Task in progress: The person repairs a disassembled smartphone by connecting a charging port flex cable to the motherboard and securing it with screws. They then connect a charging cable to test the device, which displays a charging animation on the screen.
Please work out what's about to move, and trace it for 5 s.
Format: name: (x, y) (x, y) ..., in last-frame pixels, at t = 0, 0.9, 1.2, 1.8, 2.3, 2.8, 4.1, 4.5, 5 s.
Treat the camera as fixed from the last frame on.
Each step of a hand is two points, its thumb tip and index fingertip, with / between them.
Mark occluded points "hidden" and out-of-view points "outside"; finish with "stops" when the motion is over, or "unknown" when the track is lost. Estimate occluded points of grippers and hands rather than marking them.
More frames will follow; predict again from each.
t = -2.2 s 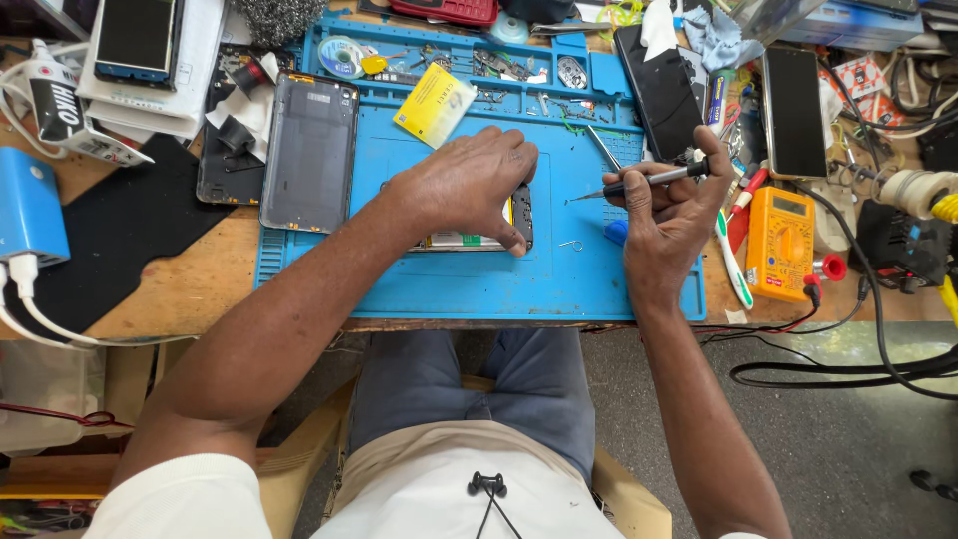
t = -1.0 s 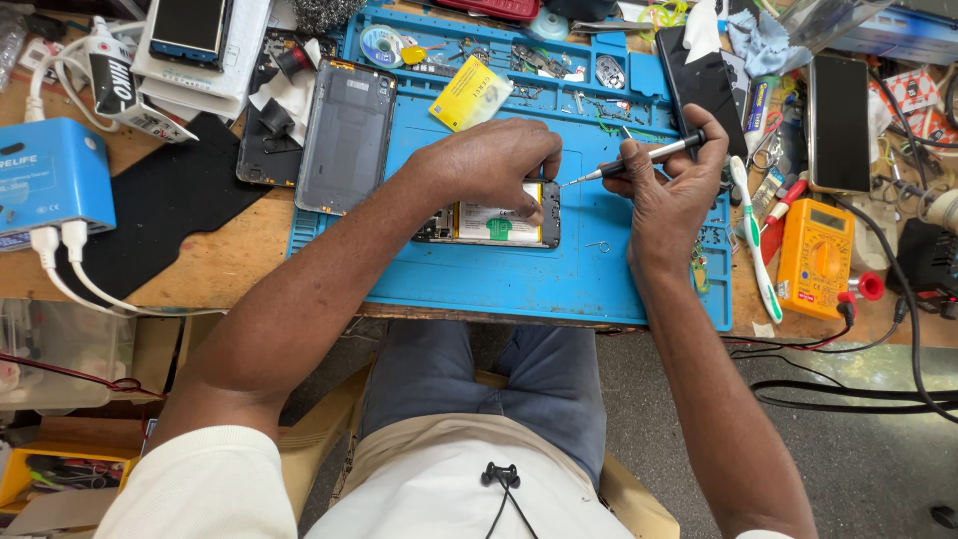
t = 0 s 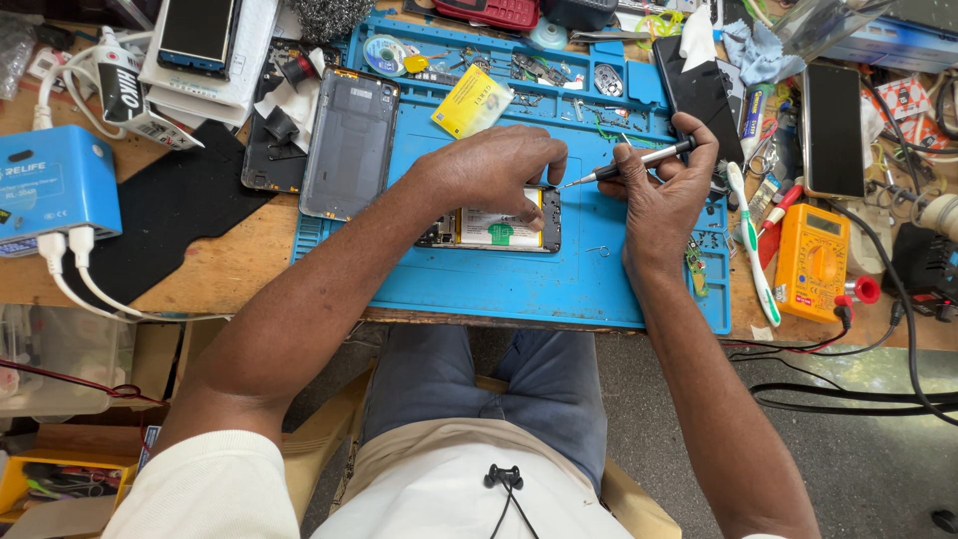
black and silver precision screwdriver: (636, 162) (634, 163) (631, 166) (612, 163) (583, 161) (599, 158) (591, 147) (698, 188) (688, 195)
left hand: (534, 232)/(551, 185) (527, 213)/(549, 188) (524, 217)/(544, 184) (524, 219)/(547, 185) (524, 215)/(544, 182) (528, 220)/(543, 180) (529, 241)/(536, 189) stops
right hand: (620, 146)/(674, 119) (614, 152)/(676, 117) (610, 156)/(673, 119) (589, 164)/(642, 113) (569, 150)/(593, 83) (588, 144)/(632, 91) (573, 163)/(591, 97) (679, 184)/(766, 149) (671, 189)/(749, 146)

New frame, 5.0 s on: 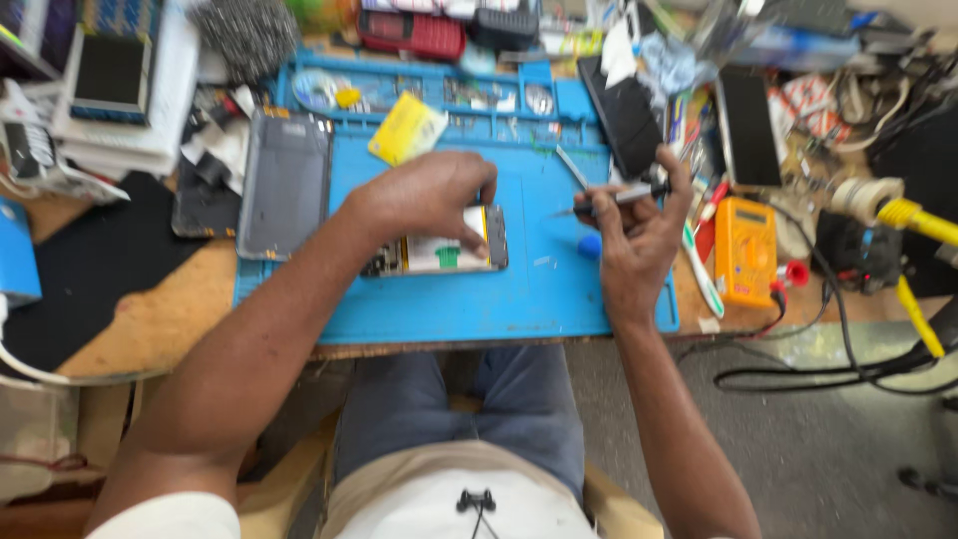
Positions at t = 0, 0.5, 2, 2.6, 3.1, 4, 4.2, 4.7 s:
black smartphone with exposed battery: (437, 249) (439, 249) (438, 246) (429, 254) (426, 258) (442, 251) (445, 249) (470, 223)
black and silver precision screwdriver: (617, 199) (590, 233) (585, 233) (527, 256) (528, 253) (517, 247) (534, 236) (530, 257)
right hand: (600, 195)/(664, 150) (580, 235)/(640, 192) (573, 238)/(622, 197) (508, 263)/(508, 207) (504, 270)/(519, 208) (513, 263)/(520, 209) (518, 259)/(531, 205) (537, 274)/(529, 253)

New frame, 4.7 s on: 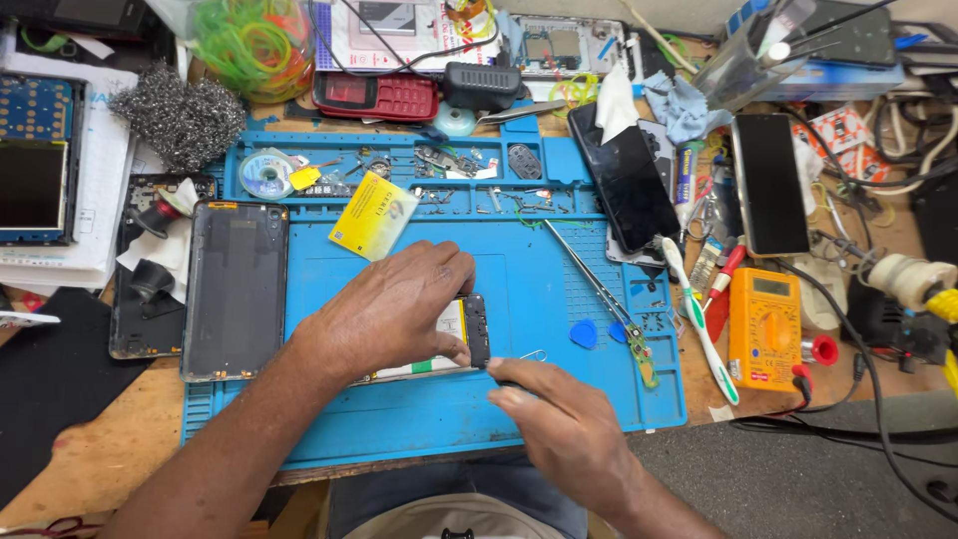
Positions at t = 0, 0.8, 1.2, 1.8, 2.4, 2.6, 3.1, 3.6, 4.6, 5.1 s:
black smartphone with exposed battery: (437, 341) (448, 334) (439, 353) (469, 404) (142, 524) outside outside outside hidden hidden
black and silver precision screwdriver: (506, 382) (617, 305) (581, 300) (593, 373) stops
left hand: (460, 365)/(458, 300) (443, 377)/(458, 287) (439, 373)/(461, 302) (478, 358)/(511, 330) outside/(126, 538) outside outside outside unknown
right hand: (514, 403)/(501, 391) (616, 283)/(658, 213) (574, 326)/(579, 273) (536, 428)/(538, 399) (582, 518)/(568, 490) (491, 495)/(479, 461) (117, 519)/(129, 491) outside outside/(553, 531) outside

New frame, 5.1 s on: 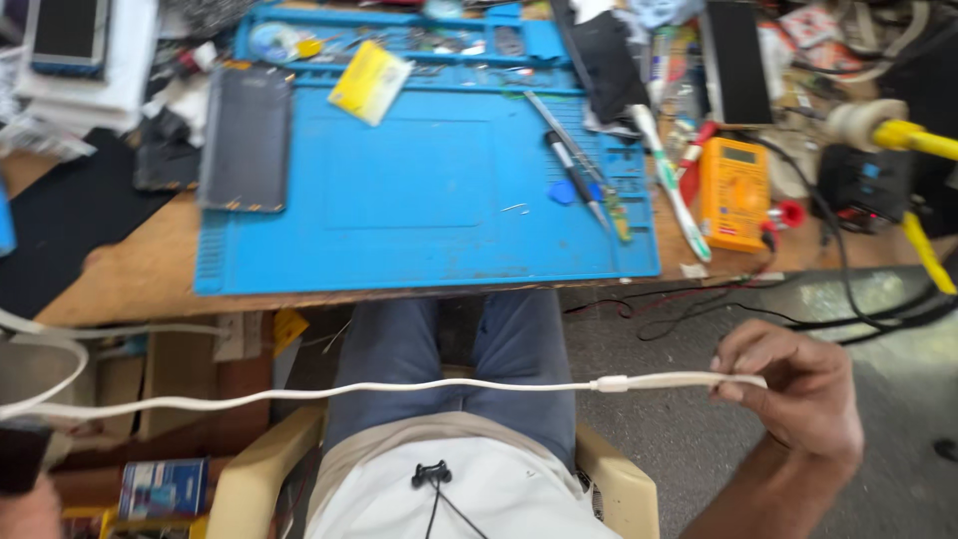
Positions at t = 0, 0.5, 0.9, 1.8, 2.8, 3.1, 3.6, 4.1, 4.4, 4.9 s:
black smartphone with exposed battery: hidden hidden (352, 212) (422, 196) (403, 201) (406, 182) (471, 191) (496, 150) stops
white multi-head charging cable: (389, 388) (449, 338) (411, 470) (326, 477) (320, 416) (401, 423) (395, 383) (411, 317) (443, 306) (443, 303)
right hand: (732, 386)/(742, 369) (852, 330)/(837, 313) (550, 263)/(534, 256) (492, 268)/(502, 254) (499, 288)/(492, 265) (480, 303)/(490, 278) (486, 253)/(487, 222) (504, 211)/(504, 183) stops

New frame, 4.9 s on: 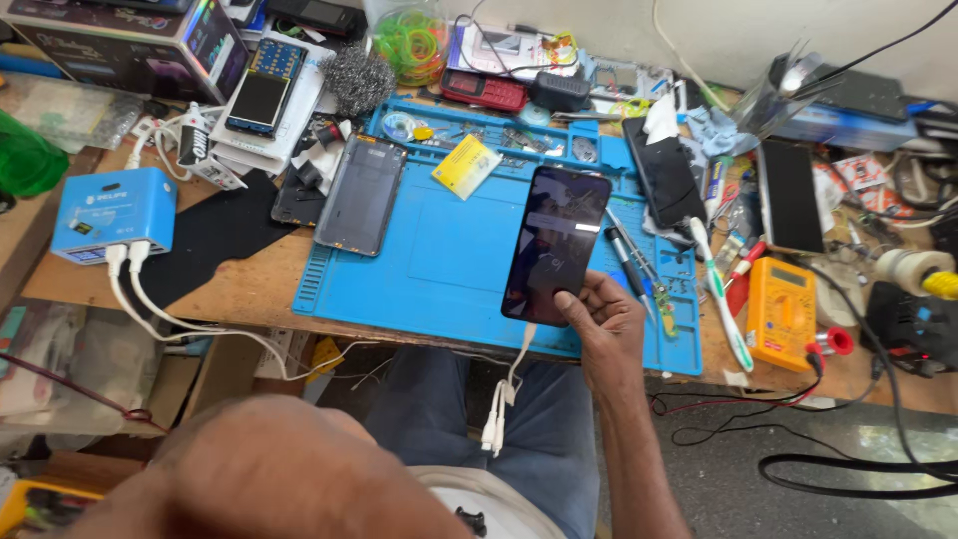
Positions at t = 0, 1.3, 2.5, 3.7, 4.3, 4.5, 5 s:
black smartphone with exposed battery: (557, 246) (554, 248) (333, 191) (353, 196) (352, 207) (355, 198) (355, 198)
white multi-head charging cable: (501, 370) (503, 386) (350, 381) (300, 364) (300, 366) (301, 342) (301, 342)
smartphone with blue-gray gradient back: (665, 171) (665, 171) (665, 171) (665, 171) (659, 173) (695, 176) (642, 184)
left hand: outside/(357, 524) (509, 278)/(499, 225) (314, 242)/(317, 219) (313, 221)/(321, 198) (319, 241)/(303, 190) (424, 282)/(429, 224) (641, 108)/(652, 101)
right hand: (558, 296)/(561, 273) (557, 298)/(560, 275) (451, 268)/(445, 246) (501, 262)/(510, 226) (630, 198)/(676, 160) (690, 167)/(682, 159) (680, 175)/(654, 174)

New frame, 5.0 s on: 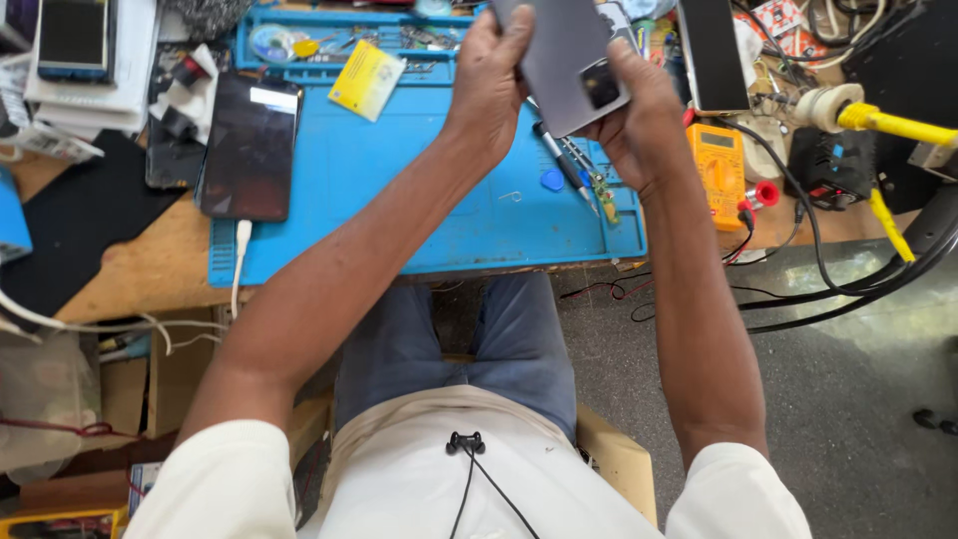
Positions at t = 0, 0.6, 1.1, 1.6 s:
smartphone with blue-gray gradient back: (566, 57) (463, 65) (442, 11) (435, 16)
left hand: outside outside/(499, 0) outside outside
right hand: (604, 35)/(577, 42) (585, 49)/(593, 46) (549, 183)/(559, 161) (663, 100)/(677, 75)

